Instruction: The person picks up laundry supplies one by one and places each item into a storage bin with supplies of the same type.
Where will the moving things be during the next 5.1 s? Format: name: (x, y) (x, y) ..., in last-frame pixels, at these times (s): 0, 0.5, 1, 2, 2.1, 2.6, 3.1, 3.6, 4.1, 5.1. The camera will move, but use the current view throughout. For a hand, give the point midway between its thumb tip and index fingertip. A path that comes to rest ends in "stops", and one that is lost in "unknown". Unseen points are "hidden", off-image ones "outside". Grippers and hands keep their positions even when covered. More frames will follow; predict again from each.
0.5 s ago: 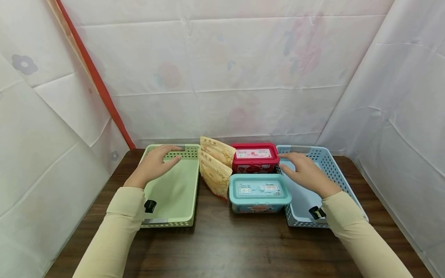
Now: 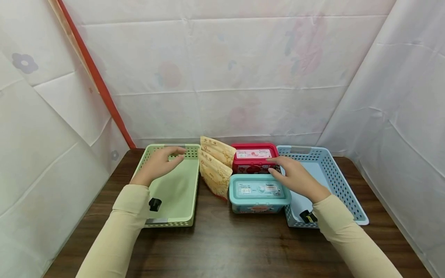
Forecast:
yellow stand-up soap pouch: (215, 174) (215, 174) (215, 174) (215, 174) (215, 174) (215, 173) (214, 172) (214, 167) (213, 163) (211, 157)
left hand: (179, 154) (183, 154) (188, 156) (191, 154) (192, 155) (193, 155) (193, 153) (193, 145) (192, 138) (187, 134)
right hand: (262, 166) (251, 170) (232, 176) (222, 181) (222, 182) (221, 183) (220, 181) (220, 176) (222, 171) (224, 165)

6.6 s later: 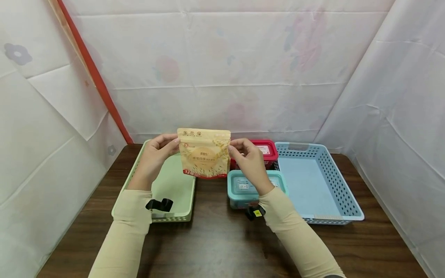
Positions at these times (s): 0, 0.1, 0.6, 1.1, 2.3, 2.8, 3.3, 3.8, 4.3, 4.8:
yellow stand-up soap pouch: (204, 154) (203, 154) (197, 154) (189, 154) (171, 146) stops
left hand: (173, 139) (172, 139) (165, 139) (157, 139) (138, 133) (140, 134) (139, 136) stops
right hand: (223, 146) (221, 146) (215, 146) (206, 146) (186, 140) (183, 139) (181, 141) stops

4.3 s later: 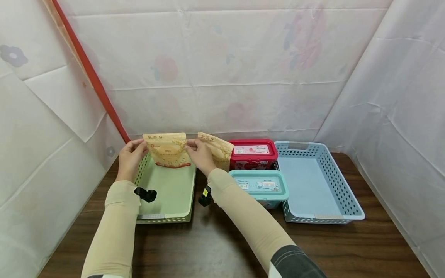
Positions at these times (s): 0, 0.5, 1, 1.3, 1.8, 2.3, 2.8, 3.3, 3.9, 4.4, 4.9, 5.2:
left hand: (138, 141) (137, 140) (137, 140) (137, 141) (135, 142) (135, 141) (134, 139) (142, 136) (154, 137) (168, 137) (178, 136) (181, 137)
right hand: (178, 144) (178, 144) (179, 142) (178, 142) (178, 142) (180, 142) (182, 144) (190, 148) (202, 150) (217, 150) (226, 150) (228, 149)

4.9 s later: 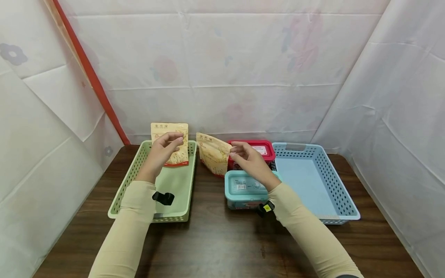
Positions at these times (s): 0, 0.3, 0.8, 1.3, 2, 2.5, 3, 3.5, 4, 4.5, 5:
yellow stand-up soap pouch: (213, 154) (213, 154) (213, 154) (213, 154) (214, 154) (214, 154) (214, 154) (214, 151) (215, 145) (216, 138) (216, 137)
left hand: (177, 136) (180, 136) (184, 135) (187, 136) (191, 138) (192, 138) (191, 139) (190, 134) (189, 128) (188, 121) (188, 122)
right hand: (224, 150) (226, 149) (228, 150) (223, 154) (222, 159) (221, 158) (221, 159) (223, 155) (225, 146) (229, 135) (232, 131)

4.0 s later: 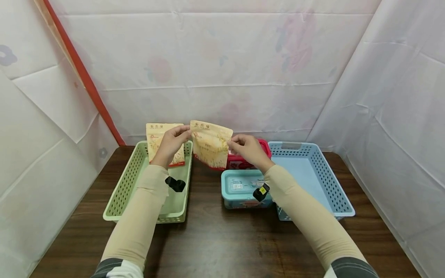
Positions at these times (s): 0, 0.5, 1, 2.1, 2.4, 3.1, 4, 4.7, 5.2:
yellow stand-up soap pouch: (211, 144) (212, 137) (212, 137) (211, 141) (207, 142) (199, 142) (174, 145) (163, 152) (162, 153)
left hand: (185, 128) (184, 121) (184, 122) (181, 128) (178, 128) (169, 129) (142, 131) (131, 141) (129, 143)
right hand: (222, 145) (225, 135) (228, 131) (227, 133) (225, 132) (216, 135) (191, 139) (180, 146) (177, 147)

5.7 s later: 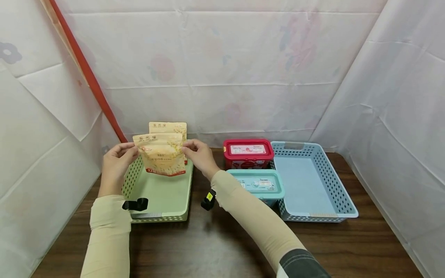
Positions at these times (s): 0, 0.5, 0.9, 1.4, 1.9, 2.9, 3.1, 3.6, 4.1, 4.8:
left hand: (129, 146) (130, 149) (131, 152) (131, 152) (131, 152) (128, 145) (126, 145) (125, 144) (125, 141) (147, 143)
right hand: (174, 148) (175, 150) (174, 152) (175, 153) (174, 155) (175, 151) (176, 150) (176, 148) (181, 148) (203, 155)

